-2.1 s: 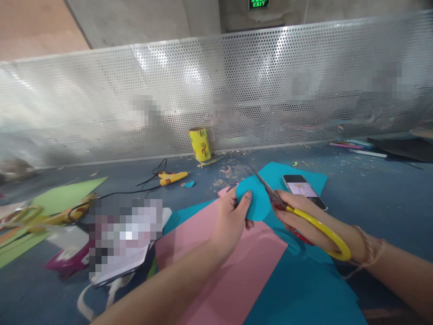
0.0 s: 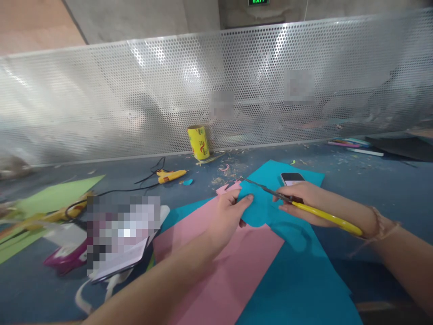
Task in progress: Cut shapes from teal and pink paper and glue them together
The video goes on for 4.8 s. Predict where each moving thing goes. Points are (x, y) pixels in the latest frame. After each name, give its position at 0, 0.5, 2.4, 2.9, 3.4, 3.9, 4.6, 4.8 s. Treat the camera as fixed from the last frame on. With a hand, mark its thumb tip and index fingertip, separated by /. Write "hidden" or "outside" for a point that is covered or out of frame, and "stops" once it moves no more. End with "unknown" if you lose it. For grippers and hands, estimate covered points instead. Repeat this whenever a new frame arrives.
scissors with yellow and red handles: (298, 205) (296, 203) hidden (312, 173) (283, 203) (287, 196) (282, 202) (286, 200)
left hand: (255, 195)/(252, 207) (255, 193)/(251, 208) (254, 201)/(255, 190) (251, 202)/(253, 194) (248, 202)/(256, 198) (256, 203)/(251, 190) (256, 196)/(249, 188) (263, 204)/(256, 192)

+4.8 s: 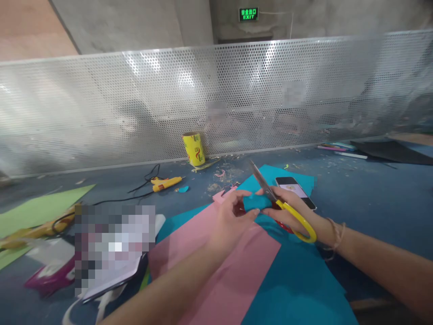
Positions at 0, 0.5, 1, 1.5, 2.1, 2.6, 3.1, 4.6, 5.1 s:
scissors with yellow and red handles: (281, 204) (282, 201) (282, 201) (284, 202) (284, 202) (284, 202) (284, 202) (290, 189) (284, 198)
left hand: (258, 209)/(251, 198) (255, 207)/(254, 201) (257, 202)/(252, 202) (258, 208)/(255, 202) (261, 217)/(260, 215) (264, 212)/(261, 212) (258, 204)/(257, 215) unknown
right hand: (262, 210)/(257, 197) (263, 204)/(262, 196) (264, 196)/(275, 205) (264, 194)/(269, 202) (264, 197)/(273, 205) (263, 201)/(265, 199) (265, 202)/(264, 199) (273, 184)/(274, 183) (267, 198)/(267, 197)

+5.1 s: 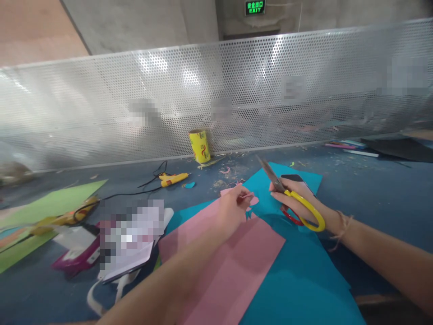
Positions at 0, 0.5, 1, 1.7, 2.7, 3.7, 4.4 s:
scissors with yellow and red handles: (290, 195) (284, 203) (284, 207) (287, 202) (291, 195) (291, 197) (291, 192)
small rounded pink paper cutout: (249, 198) (262, 198) (263, 201) (264, 200) (261, 198) (259, 198) (256, 196)
left hand: (252, 197)/(254, 199) (260, 202)/(260, 200) (263, 207)/(263, 204) (261, 207)/(273, 207) (259, 200)/(264, 199) (264, 198)/(259, 196) (255, 194)/(256, 197)
right hand: (272, 194)/(272, 194) (273, 206)/(267, 204) (270, 207)/(266, 201) (267, 199)/(269, 200) (272, 199)/(274, 193) (273, 200)/(273, 195) (274, 194)/(276, 189)

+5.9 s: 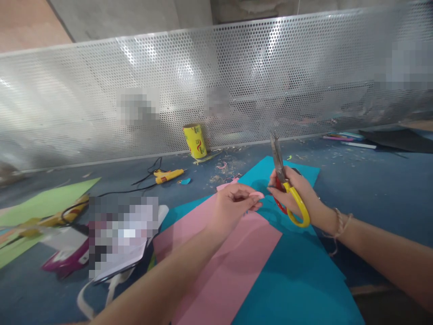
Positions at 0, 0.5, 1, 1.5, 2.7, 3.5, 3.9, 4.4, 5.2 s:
scissors with yellow and red handles: (287, 186) (282, 190) (285, 195) (283, 198) (295, 174) (291, 181) (287, 187) (286, 185) (279, 202)
round teal paper cutout: hidden hidden hidden hidden (267, 197) (262, 199) (255, 197) (257, 196) (260, 201)
small rounded pink paper cutout: (256, 196) (256, 198) (257, 199) (260, 199) (274, 170) (269, 178) (264, 187) (262, 185) (258, 200)
left hand: (263, 195)/(259, 196) (262, 195)/(260, 196) (261, 195)/(262, 197) (262, 197)/(264, 201) (269, 210)/(274, 198) (250, 206)/(253, 207) (251, 199)/(255, 198) (256, 198)/(255, 195) (265, 199)/(261, 202)
right hand: (271, 188)/(273, 183) (270, 193)/(268, 188) (273, 190)/(278, 192) (258, 203)/(267, 196) (275, 172)/(283, 169) (270, 179)/(278, 175) (267, 187)/(274, 184) (263, 187)/(273, 183) (274, 196)/(265, 192)

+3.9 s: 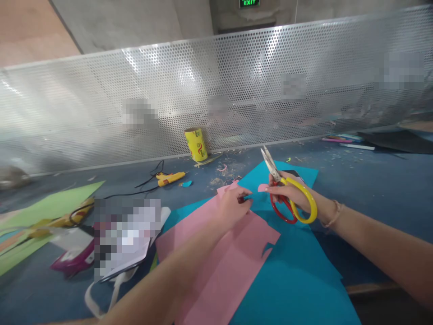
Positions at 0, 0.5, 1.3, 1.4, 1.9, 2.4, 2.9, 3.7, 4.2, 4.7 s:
scissors with yellow and red handles: (286, 188) (284, 186) (279, 203) (287, 187) (293, 183) (265, 190) (269, 188) (266, 191) (269, 190) (278, 185)
round teal paper cutout: (254, 199) (257, 197) (259, 202) (260, 200) (254, 200) (245, 188) stops
small rounded pink paper cutout: (263, 188) (261, 187) (258, 201) (257, 199) (252, 197) (245, 192) (250, 193) (247, 191) (250, 187) (261, 186)
left hand: (251, 200)/(254, 199) (255, 199)/(254, 196) (264, 200)/(260, 203) (263, 199)/(258, 204) (257, 198)/(253, 202) (252, 193)/(251, 199) (250, 190)/(251, 196) (253, 192)/(252, 198) (249, 186)/(246, 194) (247, 191)/(245, 194)
right hand: (265, 188)/(273, 185) (262, 188)/(272, 184) (273, 197)/(264, 194) (279, 185)/(273, 181) (289, 174)/(289, 174) (247, 188)/(252, 188) (250, 187)/(257, 187) (249, 193)/(254, 193) (246, 187)/(255, 189) (260, 187)/(267, 190)

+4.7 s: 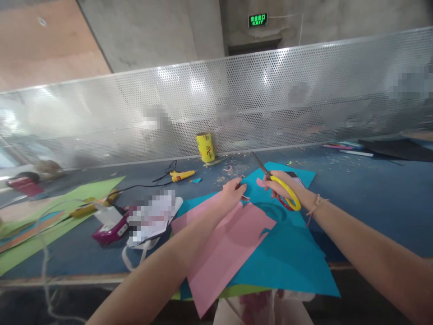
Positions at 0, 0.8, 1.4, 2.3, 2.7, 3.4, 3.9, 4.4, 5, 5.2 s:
scissors with yellow and red handles: (275, 182) (277, 189) (270, 195) (268, 185) (269, 184) (271, 183) (270, 183) (272, 191) stops
round teal paper cutout: (248, 187) (245, 186) (246, 188) (250, 189) (247, 186) (249, 181) (240, 176) (231, 170) (238, 173) (238, 173)
small rounded pink paper cutout: (260, 182) hidden hidden (256, 187) (252, 184) (253, 182) (244, 177) (235, 172) (242, 176) (242, 176)
left hand: (248, 187)/(247, 189) (243, 186)/(242, 185) (242, 193)/(244, 190) (258, 193)/(251, 190) (255, 186)/(247, 184) (256, 185)/(251, 186) (241, 176)/(240, 181) (231, 172)/(232, 176) (238, 178)/(238, 178) (239, 178)/(239, 178)
right hand: (260, 184)/(266, 186) (268, 192)/(272, 190) (270, 195)/(270, 196) (255, 186)/(257, 183) (252, 188)/(259, 183) (250, 183)/(262, 182) (252, 185)/(262, 183) (256, 196)/(264, 190) (252, 195)/(262, 195) (252, 194)/(262, 195)

